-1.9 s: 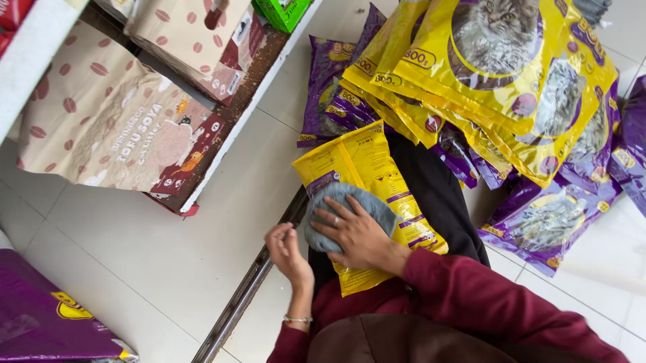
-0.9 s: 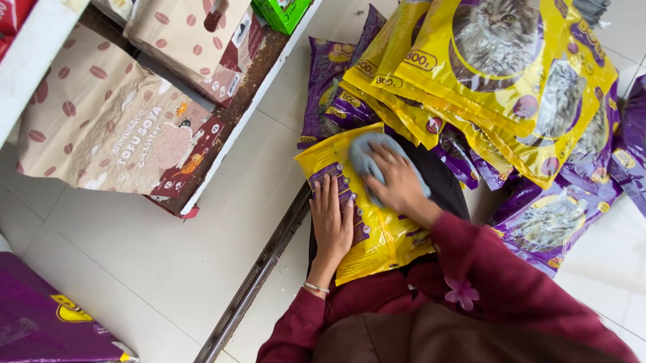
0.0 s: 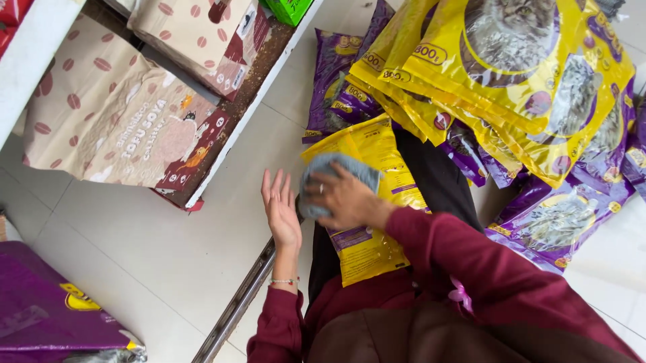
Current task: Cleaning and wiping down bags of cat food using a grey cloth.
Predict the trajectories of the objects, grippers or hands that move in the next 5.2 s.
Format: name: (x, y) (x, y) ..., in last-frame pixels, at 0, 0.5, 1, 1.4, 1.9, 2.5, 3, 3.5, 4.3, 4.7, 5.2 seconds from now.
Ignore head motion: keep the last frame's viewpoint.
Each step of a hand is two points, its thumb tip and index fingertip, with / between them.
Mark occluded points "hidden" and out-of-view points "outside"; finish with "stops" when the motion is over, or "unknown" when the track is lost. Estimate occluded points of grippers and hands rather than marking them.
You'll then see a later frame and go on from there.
grey cloth: (338, 182) (388, 264) (392, 217) (436, 174) (344, 153) (437, 179) (413, 229) (307, 230) (305, 211) (452, 199) (503, 215)
yellow Bolt cat food bag: (368, 200) (383, 190) (380, 201) (374, 202) (375, 206) (381, 195) (346, 157) (263, 182) (246, 198) (264, 182) (264, 182)
yellow Bolt cat food bag: (502, 32) (502, 32) (502, 32) (502, 32) (502, 32) (502, 32) (502, 32) (502, 32) (502, 32) (499, 50) (481, 94)
left hand: (272, 192)/(264, 169) (372, 175)/(362, 149) (368, 176)/(351, 148) (363, 177)/(348, 152) (328, 206)/(328, 190) (368, 212)/(380, 201) (311, 158)/(300, 155) (272, 176)/(261, 155) (285, 180)/(277, 167) (424, 108)/(399, 102) (435, 149)/(422, 138)
right hand: (319, 219)/(308, 201) (390, 302)/(366, 284) (377, 254)/(353, 229) (430, 206)/(425, 167) (315, 173)/(309, 157) (433, 162)/(425, 156) (401, 233)/(375, 196) (303, 198)/(302, 206) (293, 175)/(290, 176) (478, 156)/(459, 148) (514, 153)/(502, 166)

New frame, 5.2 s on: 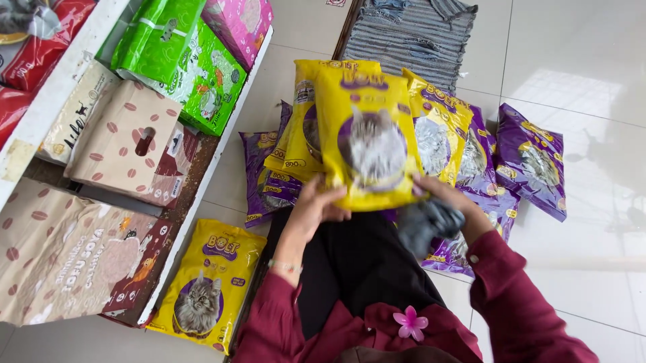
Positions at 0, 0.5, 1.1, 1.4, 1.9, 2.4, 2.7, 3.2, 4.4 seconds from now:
grey cloth: (428, 226) (475, 281) (395, 249) (386, 207) (414, 216) (421, 222) (370, 238) (369, 195) (369, 258)
yellow Bolt cat food bag: (369, 136) (382, 197) (365, 238) (372, 238) (380, 258) (368, 255) (368, 246) (376, 253) (375, 246)
left hand: (346, 188)/(338, 179) (352, 247)/(349, 211) (360, 277)/(349, 248) (361, 278)/(351, 247) (354, 293)/(350, 252) (344, 291)/(350, 260) (355, 291)/(352, 252) (360, 290)/(356, 258) (300, 244)/(352, 253)
right hand: (418, 173)/(415, 185) (442, 252)/(432, 249) (363, 280)/(356, 249) (355, 219)/(348, 197) (382, 198)/(398, 208) (417, 221)/(424, 223) (340, 260)/(333, 234) (333, 196)/(347, 192) (339, 291)/(333, 267)

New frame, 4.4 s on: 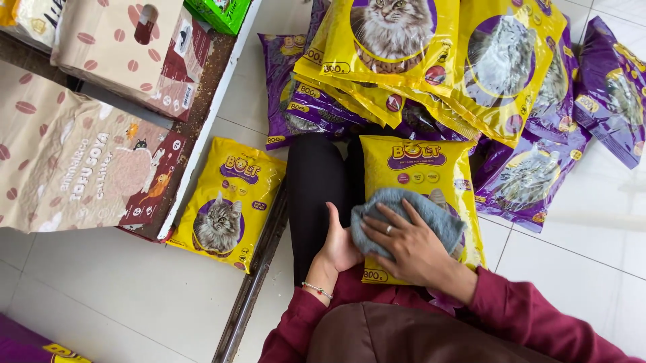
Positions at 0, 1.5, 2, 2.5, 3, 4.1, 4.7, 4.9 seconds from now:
grey cloth: (406, 222) (464, 190) (425, 176) (432, 186) (396, 242) (411, 153) (456, 225) (472, 219)
yellow Bolt cat food bag: (419, 210) (420, 213) (407, 204) (408, 202) (404, 201) (407, 212) (406, 216) (404, 210)
left hand: (324, 201)/(380, 213) (387, 214)/(372, 203) (370, 216)/(363, 204) (363, 198)/(362, 190) (376, 197)/(358, 188) (374, 204)/(359, 199) (375, 214)/(364, 205) (370, 212)/(361, 201)
right hand: (369, 255)/(362, 230) (456, 184)/(457, 187) (399, 203)/(392, 173) (403, 203)/(401, 170) (384, 281)/(362, 258) (401, 165)/(393, 144) (456, 239)/(454, 217) (476, 224)/(473, 197)

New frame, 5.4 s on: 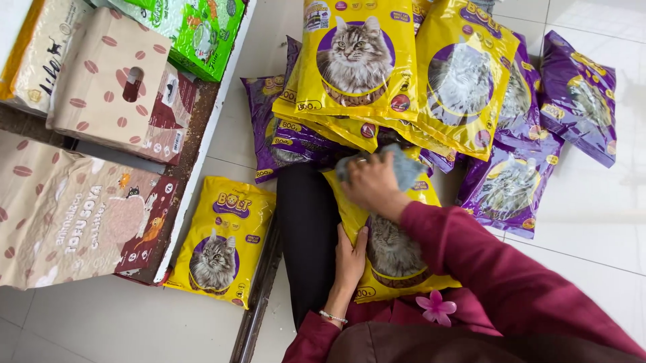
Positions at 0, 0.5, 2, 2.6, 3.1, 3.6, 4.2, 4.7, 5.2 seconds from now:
grey cloth: (382, 167) (396, 239) (448, 222) (365, 173) (418, 261) (394, 240) (399, 203) (376, 158) (425, 200)
left hand: (364, 228)/(360, 224) (324, 216)/(355, 210) (373, 220)/(355, 211) (326, 213)/(349, 210) (329, 215)/(355, 202) (321, 216)/(351, 204) (354, 226)/(340, 205) (359, 228)/(342, 208) (362, 228)/(343, 204)
right hand: (346, 182)/(354, 167) (380, 272)/(366, 255) (456, 236)/(449, 209) (344, 194)/(334, 174) (422, 296)/(393, 283) (392, 290)/(360, 264) (380, 239)/(358, 210) (344, 174)/(351, 158) (422, 218)/(420, 192)

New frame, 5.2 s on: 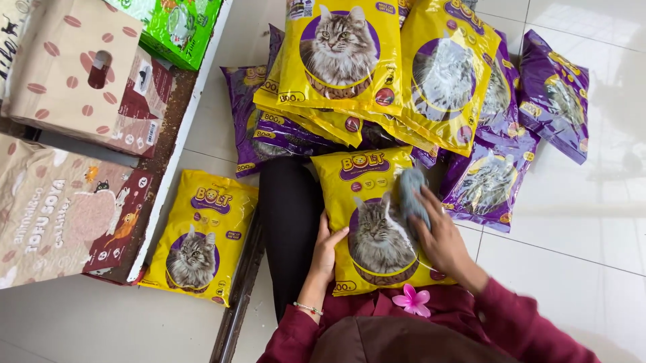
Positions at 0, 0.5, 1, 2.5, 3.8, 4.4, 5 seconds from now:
grey cloth: (414, 200) (395, 167) (364, 224) (457, 208) (409, 231) (395, 152) (385, 176)
yellow Bolt cat food bag: (378, 220) (383, 221) (384, 212) (397, 213) (384, 224) (390, 225) (383, 222)
left hand: (351, 227)/(332, 203) (311, 216)/(333, 202) (294, 218)/(337, 210) (435, 265)/(438, 242) (362, 226)/(363, 214) (366, 221)/(356, 203) (340, 207)/(352, 202)
right hand: (411, 217)/(410, 191) (389, 188)/(384, 162) (351, 262)/(339, 247) (445, 227)/(440, 219) (406, 281)/(394, 233) (390, 162)/(389, 156) (363, 207)/(355, 171)

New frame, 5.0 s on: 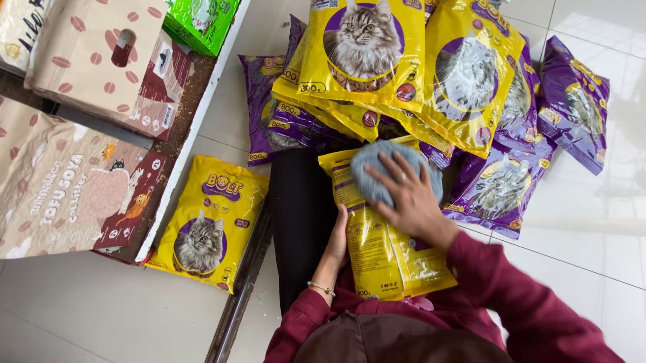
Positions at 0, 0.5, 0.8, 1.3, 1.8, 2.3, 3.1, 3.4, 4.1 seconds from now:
grey cloth: (394, 171) (359, 166) (376, 220) (372, 167) (387, 252) (396, 217) (436, 228) (421, 179) (393, 260)
left hand: (346, 201)/(358, 196) (318, 206)/(357, 204) (299, 209)/(352, 200) (302, 209)/(357, 197) (312, 204)/(359, 202) (328, 195)/(348, 195) (336, 192)/(349, 195) (334, 193)/(351, 197) (329, 201)/(350, 198)
right hand: (370, 202)/(364, 165) (339, 194)/(331, 171) (361, 266)/(348, 237) (366, 180)/(368, 161) (388, 302)/(358, 275) (372, 258)/(357, 221) (429, 252)/(433, 228) (402, 205)/(404, 170) (398, 312)/(367, 286)

